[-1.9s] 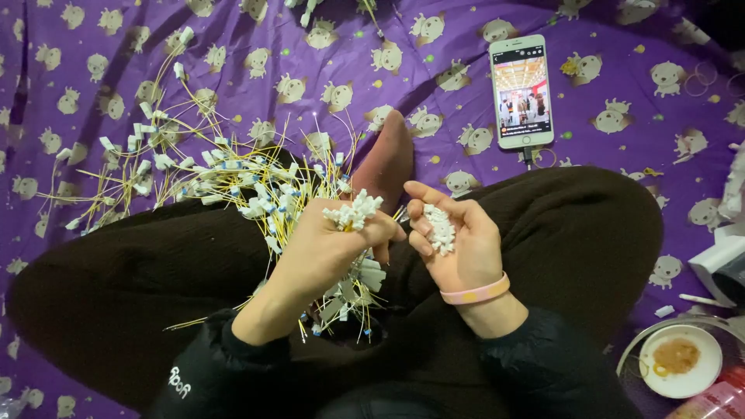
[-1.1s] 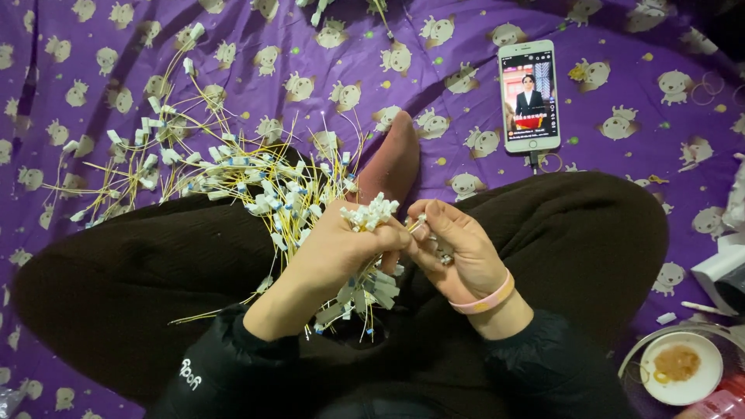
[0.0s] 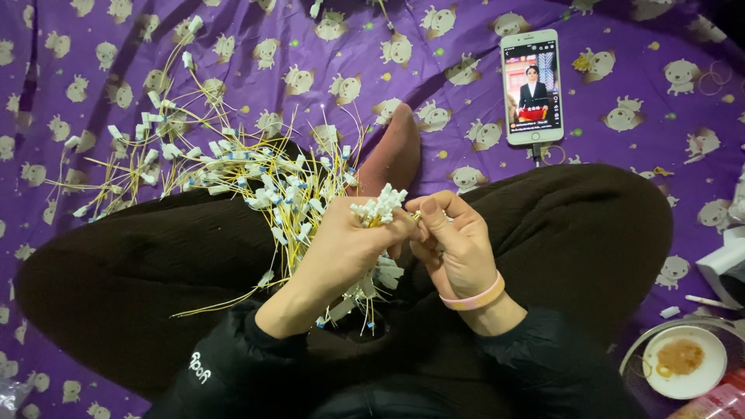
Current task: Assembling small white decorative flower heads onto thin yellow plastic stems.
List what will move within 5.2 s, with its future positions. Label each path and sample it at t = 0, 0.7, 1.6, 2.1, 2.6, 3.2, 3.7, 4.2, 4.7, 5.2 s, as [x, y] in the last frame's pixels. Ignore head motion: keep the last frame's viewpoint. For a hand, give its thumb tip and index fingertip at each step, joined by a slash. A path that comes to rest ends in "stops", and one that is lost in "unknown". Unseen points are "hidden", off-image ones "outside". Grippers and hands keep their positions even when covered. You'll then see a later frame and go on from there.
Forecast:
bundle of yellow stems with white heads: [377, 211] [208, 222] [342, 230] [379, 198] [352, 180] [376, 232] [333, 163] [390, 221] [389, 215] [391, 214]
handful of small white heads: hidden [445, 249] hidden hidden hidden hidden hidden hidden [479, 221] [470, 229]
thin yellow stem with white end: hidden hidden [439, 279] [414, 268] [392, 216] [424, 163] [377, 205] [430, 208] stops
left hand: [412, 222]/[405, 249] [268, 227]/[288, 232] [340, 226]/[393, 214] [405, 213]/[400, 217] [386, 189]/[381, 203] [391, 230]/[418, 187] [373, 157]/[379, 162] [420, 230]/[418, 242] [419, 225]/[424, 236] [418, 222]/[426, 234]
right hand: [426, 196]/[414, 204] [433, 201]/[408, 192] [410, 210]/[386, 255] [380, 259]/[397, 303] [402, 241]/[388, 262] [422, 217]/[410, 221] [382, 271]/[379, 267] [441, 198]/[431, 198] [443, 196]/[434, 209] [438, 194]/[432, 207]

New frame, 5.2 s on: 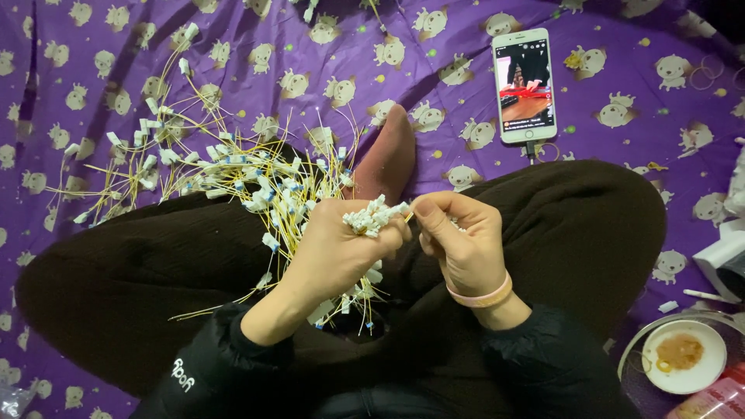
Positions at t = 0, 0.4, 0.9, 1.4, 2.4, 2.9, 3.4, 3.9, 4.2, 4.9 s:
bundle of yellow stems with white heads: [371, 220] [369, 218] [361, 220] [360, 216] [365, 219] [365, 219] [360, 216] [280, 224] [300, 218] [337, 223]
handful of small white heads: [451, 234] [445, 239] [438, 246] [447, 248] hidden hidden hidden [448, 243] [444, 253] hidden
thin yellow stem with white end: [409, 216] [405, 209] [401, 222] [402, 225] [409, 231] [405, 234] [400, 231] hidden hidden hidden
left hand: [398, 227]/[406, 240] [403, 226]/[395, 246] [387, 235]/[398, 243] [397, 234]/[394, 256] [394, 245]/[396, 256] [393, 247]/[393, 259] [397, 225]/[395, 245] [310, 223]/[312, 226] [332, 226]/[324, 214] [377, 224]/[377, 228]
right hand: [419, 200]/[413, 212] [420, 195]/[409, 214] [426, 196]/[412, 197] [422, 213]/[406, 200] [420, 221]/[404, 216] [421, 228]/[406, 217] [413, 228]/[397, 212] [442, 186]/[415, 191] [423, 194]/[399, 202] [389, 243]/[381, 244]

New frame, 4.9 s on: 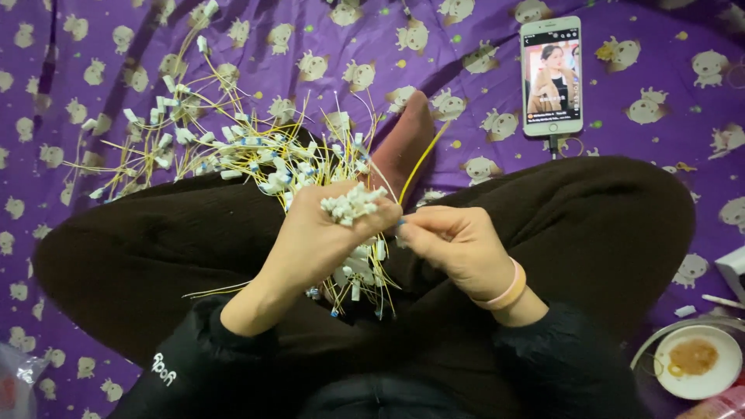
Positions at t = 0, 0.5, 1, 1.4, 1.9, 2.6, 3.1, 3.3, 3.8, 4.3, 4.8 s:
bundle of yellow stems with white heads: [352, 208] [329, 173] [380, 211] [377, 207] [382, 206] [371, 201] [367, 202] [370, 203] [374, 204] stops
handful of small white heads: hidden hidden [477, 214] [475, 220] [470, 221] [457, 245] [460, 247] [459, 231] [470, 243] [468, 246] [466, 251]
thin yellow stem with white end: [417, 172] [365, 227] [424, 204] [424, 210] [422, 209] [411, 213] [413, 210] [414, 213] [420, 217] stops
left hand: [393, 211]/[393, 215] [373, 162]/[377, 177] [408, 224]/[412, 217] [415, 222]/[414, 241] [417, 221]/[416, 246] [407, 223]/[402, 236] [398, 227]/[409, 232] [408, 230]/[404, 250] [414, 233]/[409, 248] [413, 237]/[407, 253] [414, 234]/[411, 249]
right hand: [404, 231]/[396, 232] [376, 286]/[369, 275] [436, 192]/[431, 192] [434, 194]/[429, 204] [431, 196]/[427, 211] [431, 195]/[421, 175] [435, 201]/[413, 190] [445, 195]/[412, 169] [445, 199]/[429, 190] [438, 211]/[426, 195] [438, 215]/[421, 200]

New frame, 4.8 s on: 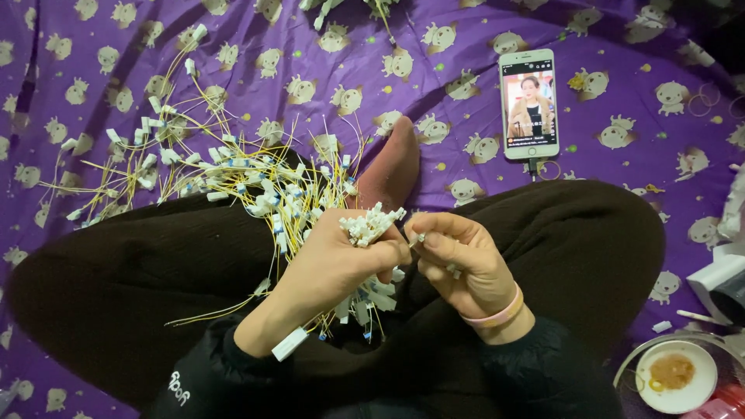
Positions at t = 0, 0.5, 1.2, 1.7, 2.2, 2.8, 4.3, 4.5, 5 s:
bundle of yellow stems with white heads: [369, 229] [371, 226] [300, 193] [309, 230] [331, 183] [335, 190] [382, 231] [371, 224] [368, 215]
handful of small white heads: [454, 271] [456, 264] [457, 251] [458, 263] [417, 259] [414, 255] [467, 228] [462, 230] [463, 234]
thin yellow stem with white end: hidden hidden hidden hidden [364, 241] [368, 207] [416, 222] stops
left hand: [404, 256]/[402, 271] [406, 256]/[401, 271] [330, 192]/[312, 189] [363, 241]/[352, 233] [344, 193]/[346, 205] [355, 190]/[356, 207] [409, 241]/[400, 248] [408, 237]/[404, 241] [417, 237]/[404, 243]
right hand: [427, 236]/[411, 221] [420, 241]/[411, 227] [452, 201]/[430, 197] [442, 198]/[420, 198] [369, 265]/[367, 237] [379, 255]/[372, 253] [430, 208]/[425, 206] [432, 208]/[418, 210] [428, 208]/[417, 210]

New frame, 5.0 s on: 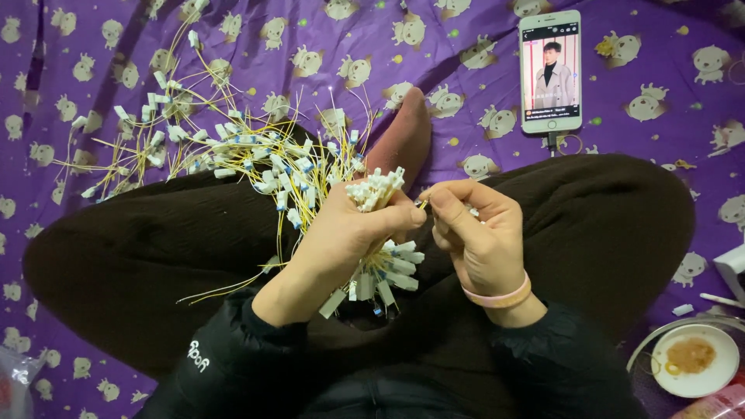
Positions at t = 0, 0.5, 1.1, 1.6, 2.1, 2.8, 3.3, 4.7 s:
bundle of yellow stems with white heads: [375, 196] [361, 198] [366, 193] [369, 194] [372, 197] [370, 192] [371, 192] [316, 184]
handful of small white heads: [474, 215] [450, 217] [457, 225] [456, 222] [460, 224] [456, 225] [456, 223] [453, 248]
left hand: [426, 218]/[412, 224] [402, 219]/[394, 230] [412, 218]/[399, 228] [412, 220]/[401, 227] [410, 226]/[411, 224] [414, 222]/[402, 220] [406, 219]/[405, 227] [345, 195]/[343, 181]
right hand: [438, 189]/[426, 191] [462, 192]/[429, 173] [457, 172]/[431, 192] [427, 200]/[418, 198] [432, 200]/[420, 195] [430, 202]/[420, 204] [428, 211]/[416, 210] [426, 193]/[409, 198]

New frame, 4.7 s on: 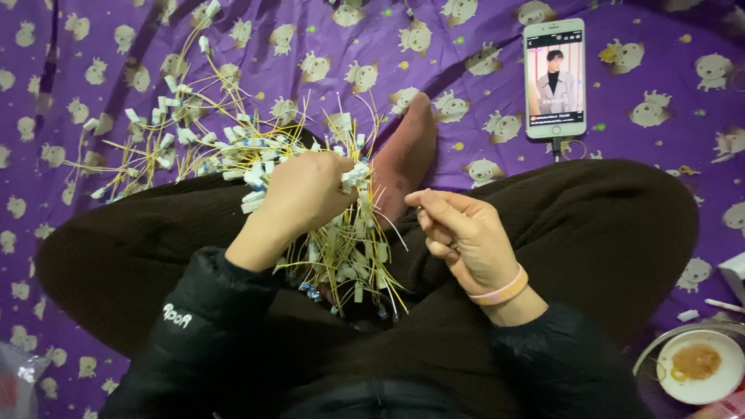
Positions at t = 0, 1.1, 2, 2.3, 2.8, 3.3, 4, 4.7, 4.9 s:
bundle of yellow stems with white heads: [320, 180] [370, 220] [362, 172] [395, 199] [380, 188] [380, 186] [376, 195] [378, 190] [383, 193]
handful of small white heads: [454, 246] [461, 217] [481, 209] [487, 208] [480, 208] [473, 210] [459, 240] [468, 217] [471, 213]
thin yellow stem with white end: hidden [396, 166] [412, 197] [433, 194] [427, 196] [424, 200] [418, 202] [420, 208] [423, 208]
left hand: [349, 192]/[347, 179] [393, 204]/[403, 199] [400, 184]/[406, 195] [417, 213]/[422, 212] [416, 205]/[417, 224] [423, 208]/[417, 227] [407, 212]/[413, 225] [414, 221]/[411, 236] [413, 221]/[412, 232]
right hand: [429, 191]/[411, 196] [421, 201]/[409, 203] [437, 194]/[426, 196] [443, 185]/[439, 188] [439, 187]/[435, 192] [430, 192]/[429, 204] [433, 201]/[410, 184] [437, 196]/[420, 194] [442, 191]/[424, 199]

